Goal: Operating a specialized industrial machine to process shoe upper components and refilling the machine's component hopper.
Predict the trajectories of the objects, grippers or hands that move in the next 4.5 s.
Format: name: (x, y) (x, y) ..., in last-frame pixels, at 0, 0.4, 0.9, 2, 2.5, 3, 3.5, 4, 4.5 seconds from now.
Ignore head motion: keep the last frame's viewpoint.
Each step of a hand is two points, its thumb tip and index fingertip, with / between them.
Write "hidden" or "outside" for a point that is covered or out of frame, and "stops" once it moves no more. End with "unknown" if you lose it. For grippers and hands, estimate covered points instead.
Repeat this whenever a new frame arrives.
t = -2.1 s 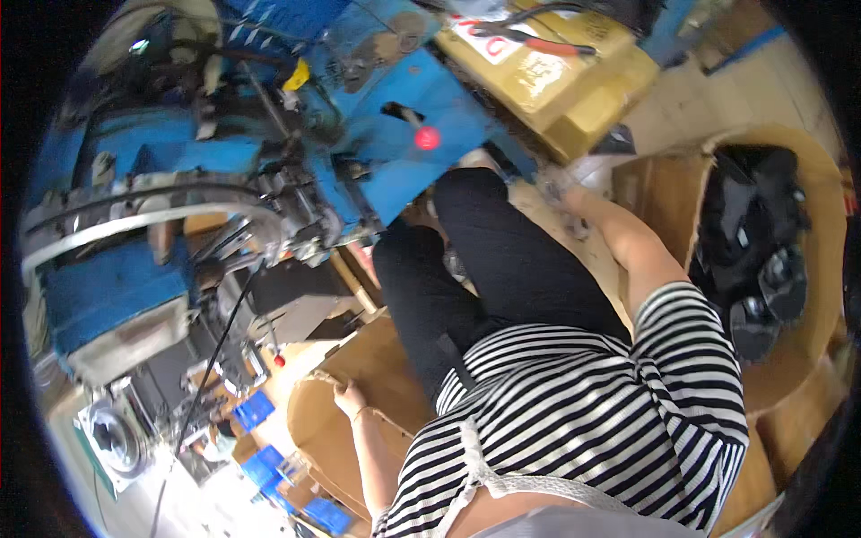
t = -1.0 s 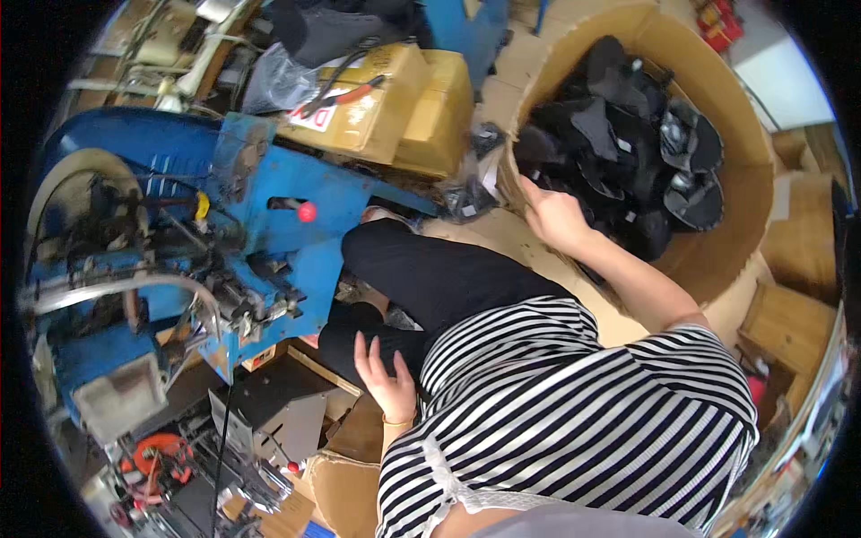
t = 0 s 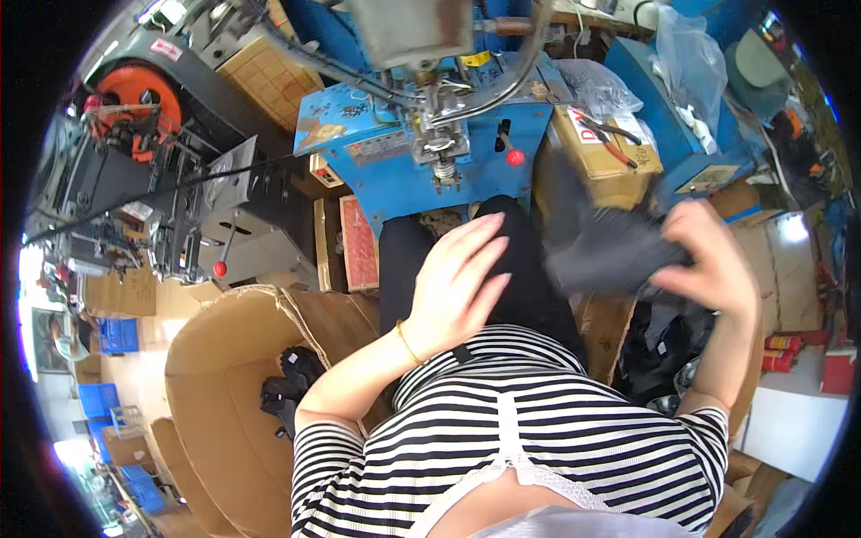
black shoe upper: (608, 250) (456, 313) (428, 294) (478, 298) (459, 277) (458, 201) (461, 176) stops
left hand: (503, 278)/(507, 236) (464, 304)/(449, 292) (435, 293)/(425, 285) (477, 308)/(462, 285) (448, 290)/(441, 263) (403, 198)/(416, 176) (407, 164)/(414, 147) (395, 158)/(412, 131) (390, 150)/(415, 125)
right hand: (659, 279)/(674, 240) (529, 116)/(537, 87) (530, 94)/(535, 77) (513, 285)/(497, 272) (494, 261)/(489, 252) (502, 183)/(493, 182) (501, 155)/(487, 153) (501, 140)/(487, 135) (503, 133)/(488, 131)

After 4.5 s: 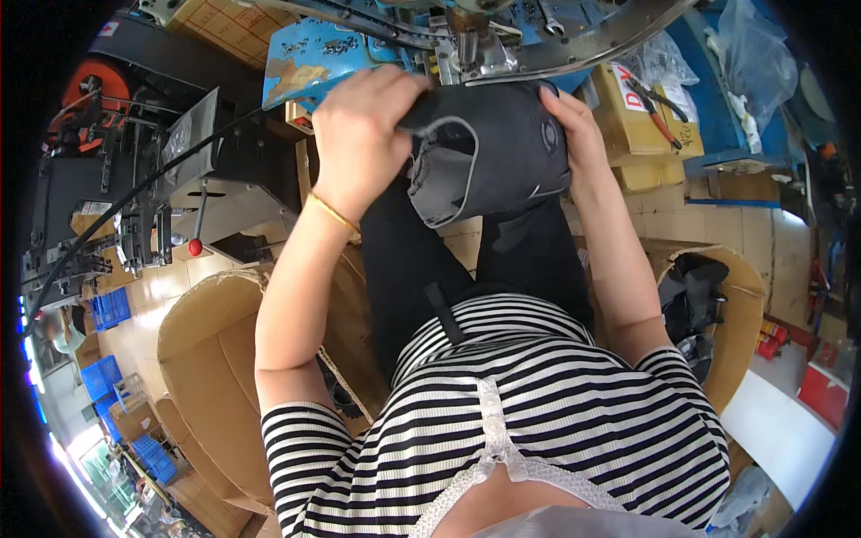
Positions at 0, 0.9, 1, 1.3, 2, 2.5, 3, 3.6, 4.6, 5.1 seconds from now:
black shoe upper: (492, 148) (480, 152) (482, 155) (481, 155) (481, 152) (481, 152) (478, 159) (481, 185) (473, 240) (477, 149)
left hand: (386, 113)/(423, 80) (408, 126)/(440, 97) (409, 129)/(443, 99) (419, 144)/(453, 111) (408, 148)/(434, 118) (407, 145)/(429, 115) (408, 150)/(419, 114) (400, 204)/(433, 161) (458, 216)/(451, 202) (464, 96)/(447, 84)
right hand: (541, 92)/(519, 84) (524, 115)/(505, 117) (523, 117)/(505, 119) (522, 118)/(505, 119) (511, 109)/(509, 125) (510, 101)/(502, 106) (489, 98)/(492, 111) (500, 144)/(518, 145) (519, 244)/(514, 202) (522, 117)/(524, 95)

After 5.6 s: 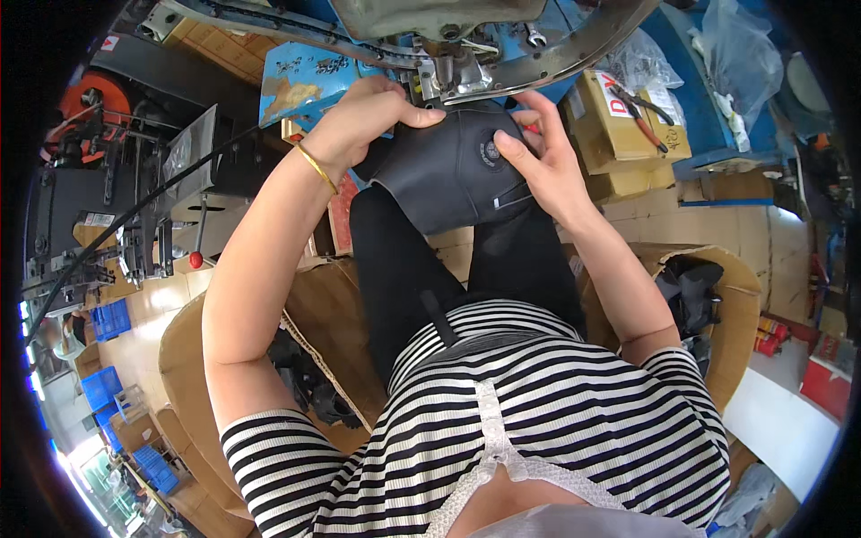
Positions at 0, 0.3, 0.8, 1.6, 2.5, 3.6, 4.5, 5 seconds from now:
black shoe upper: (451, 167) (445, 166) (445, 170) (429, 187) (451, 280) (465, 282) (471, 289) (439, 187)
left hand: (439, 115)/(409, 99) (425, 115)/(408, 111) (420, 122)/(405, 107) (422, 133)/(417, 130) (467, 266)/(473, 247) (457, 291)/(450, 271) (463, 284)/(449, 269) (432, 141)/(428, 136)
right hand: (497, 137)/(504, 108) (491, 139)/(483, 113) (495, 159)/(485, 116) (471, 179)/(480, 143) (509, 117)/(519, 73) (530, 83)/(530, 63) (509, 262)/(502, 252) (482, 172)/(485, 157)

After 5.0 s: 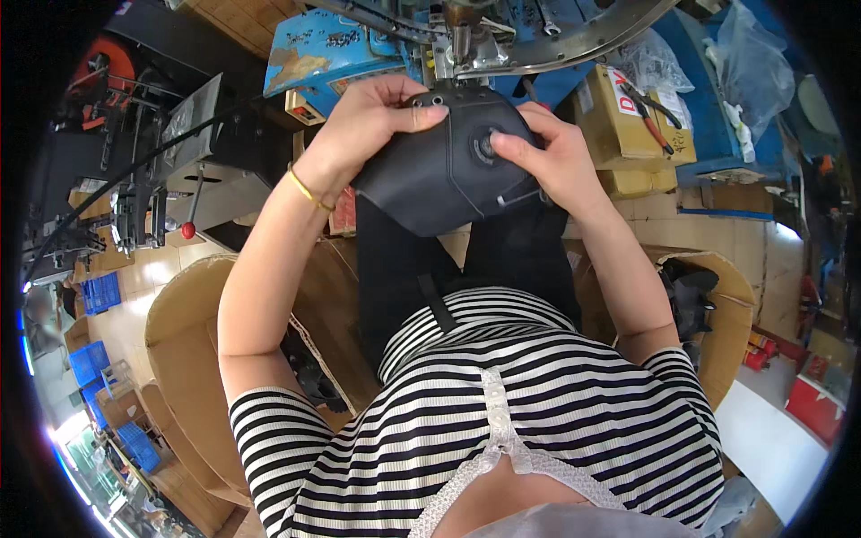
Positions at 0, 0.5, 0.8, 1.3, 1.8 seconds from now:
black shoe upper: (447, 161) (446, 151) (444, 151) (420, 152) (413, 152)
left hand: (444, 114)/(440, 110) (443, 92)/(432, 93) (439, 93)/(431, 95) (437, 79)/(433, 94) (421, 80)/(420, 86)
right hand: (492, 149)/(495, 137) (489, 115)/(486, 130) (491, 111)/(486, 124) (460, 106)/(477, 132) (455, 113)/(463, 127)

